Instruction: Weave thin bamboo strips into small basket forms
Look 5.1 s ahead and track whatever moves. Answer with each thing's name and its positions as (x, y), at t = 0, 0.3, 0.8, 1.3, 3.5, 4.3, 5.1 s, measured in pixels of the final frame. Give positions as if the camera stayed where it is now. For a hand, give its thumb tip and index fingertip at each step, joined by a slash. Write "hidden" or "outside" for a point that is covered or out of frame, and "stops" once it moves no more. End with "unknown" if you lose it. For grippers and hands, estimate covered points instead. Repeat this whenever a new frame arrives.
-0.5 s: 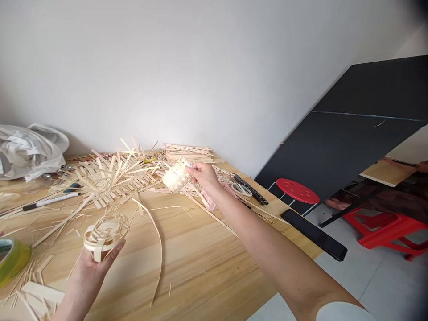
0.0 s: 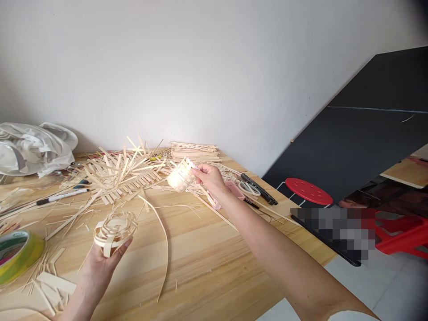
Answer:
small finished woven bamboo basket: (181, 175) (181, 177) (181, 182) (180, 183) (182, 187) stops
unfinished bamboo basket with loose spokes: (114, 231) (115, 231) (116, 231) (117, 231) (105, 226) (107, 226) (121, 222)
left hand: (133, 236)/(128, 223) (132, 237)/(126, 224) (132, 236)/(127, 223) (132, 236)/(127, 222) (126, 234)/(116, 237) (129, 227)/(128, 221) (137, 219)/(138, 224)
right hand: (192, 169)/(197, 176) (191, 173)/(196, 179) (189, 181)/(194, 186) (187, 183)/(187, 188) outside (193, 256)/(187, 266) (182, 248)/(174, 258)

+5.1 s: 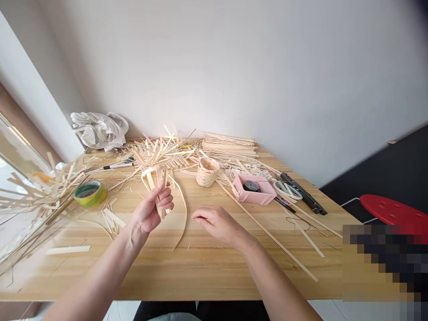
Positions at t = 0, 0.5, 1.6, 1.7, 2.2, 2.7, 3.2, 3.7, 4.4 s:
unfinished bamboo basket with loose spokes: (154, 182) (148, 185) (143, 184) (143, 183) (141, 184) (150, 192) (153, 196) (172, 192) (179, 199)
long curved bamboo strip: (186, 210) (186, 210) (186, 210) (186, 210) (186, 210) (193, 204) (229, 211) (249, 206) (235, 218)
left hand: (166, 183)/(166, 187) (160, 187)/(162, 187) (155, 188)/(156, 188) (155, 186)/(157, 188) (152, 190)/(155, 189) (158, 198)/(165, 198) (157, 215)/(168, 209) (177, 208)/(175, 192) (167, 201)/(169, 196)
right hand: (199, 217)/(190, 222) (198, 223)/(192, 231) (192, 225)/(186, 230) (192, 224)/(186, 230) (190, 201)/(189, 204) (193, 199)/(190, 198) (219, 196)/(216, 197) (236, 192)/(226, 189) (219, 193)/(210, 199)

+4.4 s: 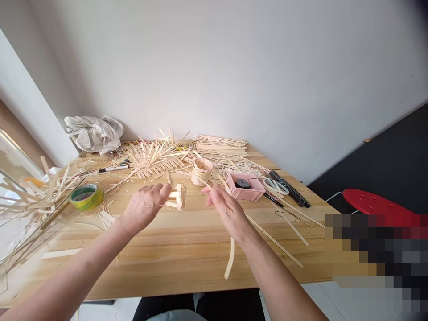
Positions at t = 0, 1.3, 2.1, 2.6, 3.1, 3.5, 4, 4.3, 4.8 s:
unfinished bamboo basket with loose spokes: (174, 197) (166, 192) (180, 203) (172, 203) (173, 206) (184, 191) (180, 184) (174, 187) (172, 191)
long curved bamboo strip: (225, 211) (199, 207) (198, 191) (172, 198) (176, 196) (192, 184) (190, 177) (187, 183) (200, 183)
left hand: (163, 200)/(164, 195) (180, 200)/(170, 205) (163, 200)/(170, 198) (166, 207)/(167, 209) (157, 204)/(171, 207) (177, 181)/(180, 180) (190, 188)/(185, 178) (186, 190)/(181, 181) (184, 198)/(178, 184)
right hand: (211, 189)/(203, 196) (203, 208)/(196, 212) (186, 199)/(190, 198) (176, 217)/(172, 197) (177, 216)/(175, 200) (182, 199)/(182, 189) (176, 198)/(178, 183) (172, 205)/(175, 184) (185, 195)/(183, 187)

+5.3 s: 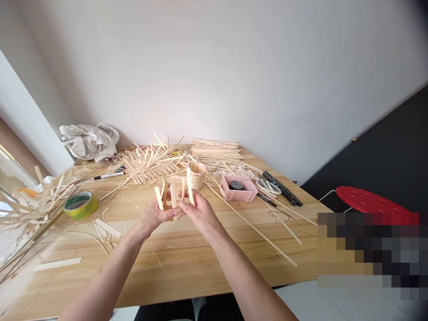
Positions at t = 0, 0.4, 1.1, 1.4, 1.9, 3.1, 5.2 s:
unfinished bamboo basket with loose spokes: (171, 200) (169, 202) (168, 206) (167, 205) (164, 205) (165, 209) (166, 215)
long curved bamboo strip: (191, 189) (193, 189) (192, 190) (191, 188) (186, 187) (176, 200) (234, 201)
left hand: (181, 209)/(179, 191) (178, 209)/(177, 200) (178, 213)/(178, 200) (176, 211)/(176, 194) (174, 209)/(168, 192) (161, 220)/(138, 191) (137, 203)/(135, 197)
right hand: (178, 201)/(179, 195) (183, 199)/(179, 194) (177, 203)/(177, 200) (177, 200)/(178, 195) (187, 192)/(182, 195) (180, 205)/(174, 203) (243, 209)/(239, 208)

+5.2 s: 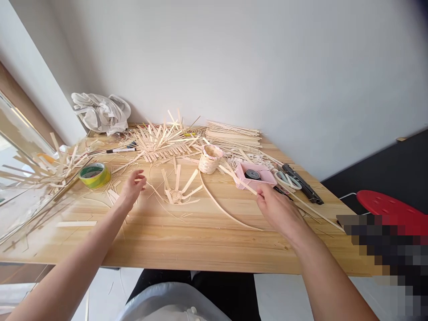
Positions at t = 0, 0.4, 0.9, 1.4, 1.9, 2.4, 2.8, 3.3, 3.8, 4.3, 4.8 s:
long curved bamboo strip: (250, 188) (228, 185) (194, 192) (189, 194) (180, 191) (175, 188) (174, 191) (173, 190) (171, 186) (169, 189) (170, 191)
left hand: (148, 178)/(146, 173) (165, 204)/(169, 192) (177, 199)/(176, 200) (175, 195)/(177, 196) (175, 195)/(177, 198) (180, 196)/(181, 199) (182, 198)/(184, 203) (184, 200)/(184, 206) (185, 197)/(186, 199) (187, 200)/(188, 199) (185, 195)/(183, 202)
right hand: (258, 197)/(254, 195) (234, 194)/(227, 206) (206, 198)/(196, 197) (196, 201)/(188, 196) (190, 194)/(188, 198) (184, 194)/(184, 198) (186, 197)/(185, 200) (186, 195)/(189, 201) (183, 191)/(186, 197) (183, 192)/(188, 198) (181, 190)/(184, 197)

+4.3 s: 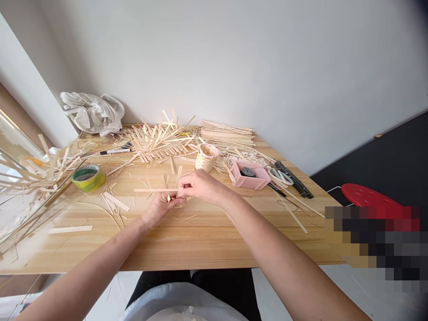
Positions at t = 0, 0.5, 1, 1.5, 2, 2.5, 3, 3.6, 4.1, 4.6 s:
long curved bamboo strip: (168, 190) (168, 191) (167, 187) (168, 185) (169, 188) (170, 188) (170, 188) (176, 186) (180, 185) (176, 185)
left hand: (186, 200)/(187, 199) (184, 195)/(181, 202) (179, 192)/(181, 198) (172, 184)/(179, 197) (178, 189)/(182, 198) (181, 191)/(185, 197) (187, 195)/(181, 200) (164, 205)/(172, 196) (176, 188)/(175, 199) (181, 192)/(179, 193)
right hand: (182, 192)/(187, 198) (179, 190)/(182, 197) (179, 189)/(178, 195) (181, 189)/(180, 187) (183, 185)/(188, 189) (181, 185)/(185, 187) (182, 188)/(183, 194) (187, 186)/(188, 193) stops

